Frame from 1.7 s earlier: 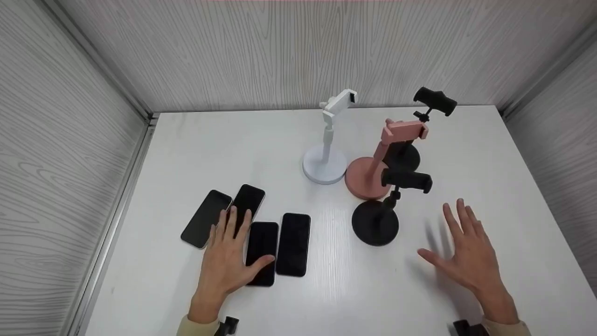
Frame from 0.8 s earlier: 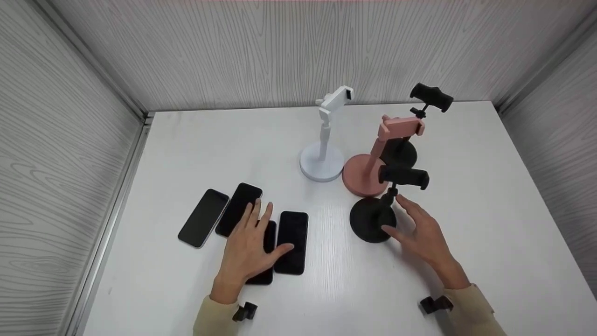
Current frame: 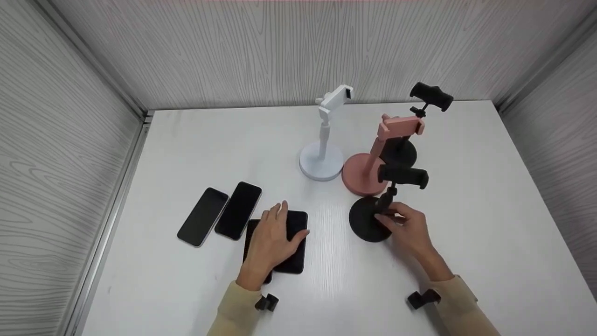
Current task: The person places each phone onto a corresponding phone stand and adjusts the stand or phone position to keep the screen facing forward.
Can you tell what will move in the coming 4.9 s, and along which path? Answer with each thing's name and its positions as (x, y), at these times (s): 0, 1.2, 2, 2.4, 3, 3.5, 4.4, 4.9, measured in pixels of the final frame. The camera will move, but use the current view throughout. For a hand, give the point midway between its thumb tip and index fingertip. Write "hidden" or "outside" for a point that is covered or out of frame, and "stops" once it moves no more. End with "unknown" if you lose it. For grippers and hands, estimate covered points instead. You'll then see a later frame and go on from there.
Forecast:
black smartphone: (294, 245) (296, 243) (300, 242) (297, 238) (298, 230) (299, 223) (313, 213) (319, 209)
left hand: (292, 212) (299, 215) (301, 220) (299, 212) (297, 201) (299, 192) (310, 180) (314, 177)
right hand: (375, 208) (374, 208) (370, 209) (369, 209) (364, 211) (368, 209) (339, 228) (321, 227)

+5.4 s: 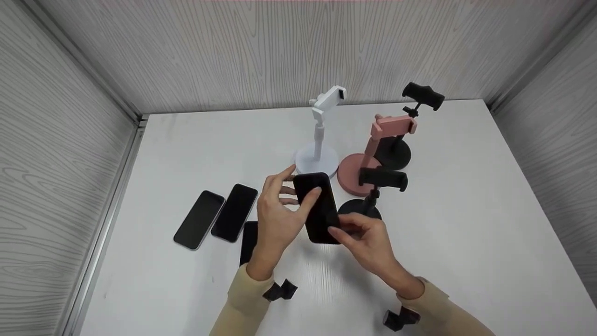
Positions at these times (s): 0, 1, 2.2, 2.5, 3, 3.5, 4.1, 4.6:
black smartphone: (318, 208) (331, 212) (342, 209) (348, 208) (368, 206) (377, 198) (383, 193) (384, 191)
black phone stand: (370, 201) (370, 201) (370, 201) (370, 201) (370, 201) (370, 201) (354, 217) (353, 216)
left hand: (304, 175) (309, 188) (321, 192) (327, 193) (324, 181) (342, 172) (360, 171) (362, 174)
right hand: (325, 222) (343, 222) (338, 214) (344, 213) (358, 212) (364, 204) (368, 201) (370, 200)

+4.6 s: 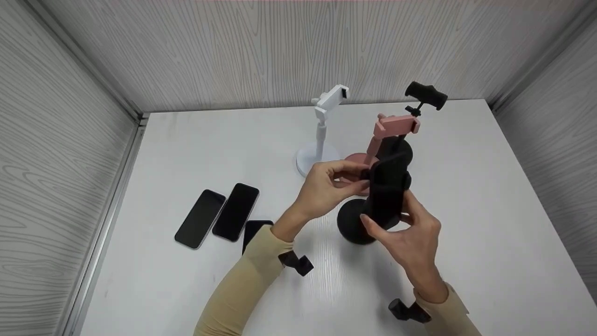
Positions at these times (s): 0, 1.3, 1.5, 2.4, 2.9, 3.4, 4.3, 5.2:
black smartphone: (387, 190) (393, 185) (393, 183) (390, 185) (389, 186) (388, 185) (389, 185) (405, 183)
black phone stand: (356, 216) (360, 215) (360, 215) (355, 218) (355, 219) (358, 218) (355, 219) (371, 215)
left hand: (365, 174) (367, 176) (367, 176) (366, 174) (365, 174) (365, 174) (358, 172) (294, 195)
right hand: (372, 200) (383, 192) (383, 190) (379, 189) (380, 188) (384, 191) (380, 190) (394, 190)

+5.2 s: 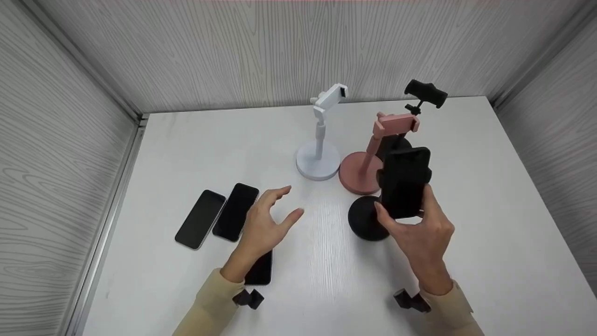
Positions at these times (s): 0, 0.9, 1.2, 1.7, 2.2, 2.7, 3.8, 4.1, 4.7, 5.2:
black smartphone: (405, 182) (423, 182) (431, 181) (448, 178) (465, 175) (480, 169) (516, 158) (524, 155) (534, 153) (533, 153)
black phone stand: (370, 215) (388, 210) (393, 209) (409, 206) (422, 203) (436, 196) (466, 185) (473, 182) (482, 180) (483, 179)
left hand: (293, 195) (255, 233) (257, 239) stops
right hand: (394, 189) (410, 189) (416, 188) (433, 185) (447, 182) (461, 177) (492, 166) (498, 163) (506, 161) (505, 159)

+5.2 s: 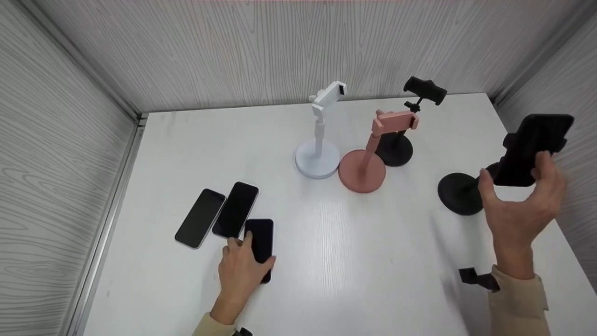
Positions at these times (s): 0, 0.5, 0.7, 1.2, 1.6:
right hand: (505, 156) (427, 159) (415, 155) (407, 136) (401, 127)

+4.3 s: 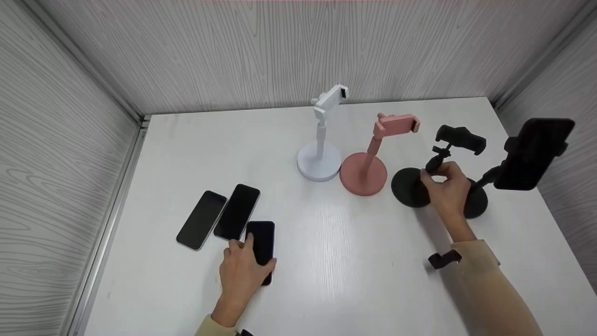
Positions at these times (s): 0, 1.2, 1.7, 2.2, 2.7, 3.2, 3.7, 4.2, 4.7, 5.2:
black phone stand: (436, 162) (419, 189) (401, 194) (382, 200) (362, 203) (352, 203) stops
black smartphone: (261, 252) (261, 252) (261, 252) (261, 252) (261, 252) (261, 252) (261, 252) (264, 246) (275, 237) (291, 230)
left hand: (259, 241) (259, 242) (260, 242) (259, 242) (259, 242) (259, 242) (259, 241) (261, 235) (274, 226) (289, 223)
right hand: (424, 166) (407, 190) (392, 196) (374, 199) (356, 204) (348, 205) (345, 204) (347, 202) (358, 207) (346, 214)

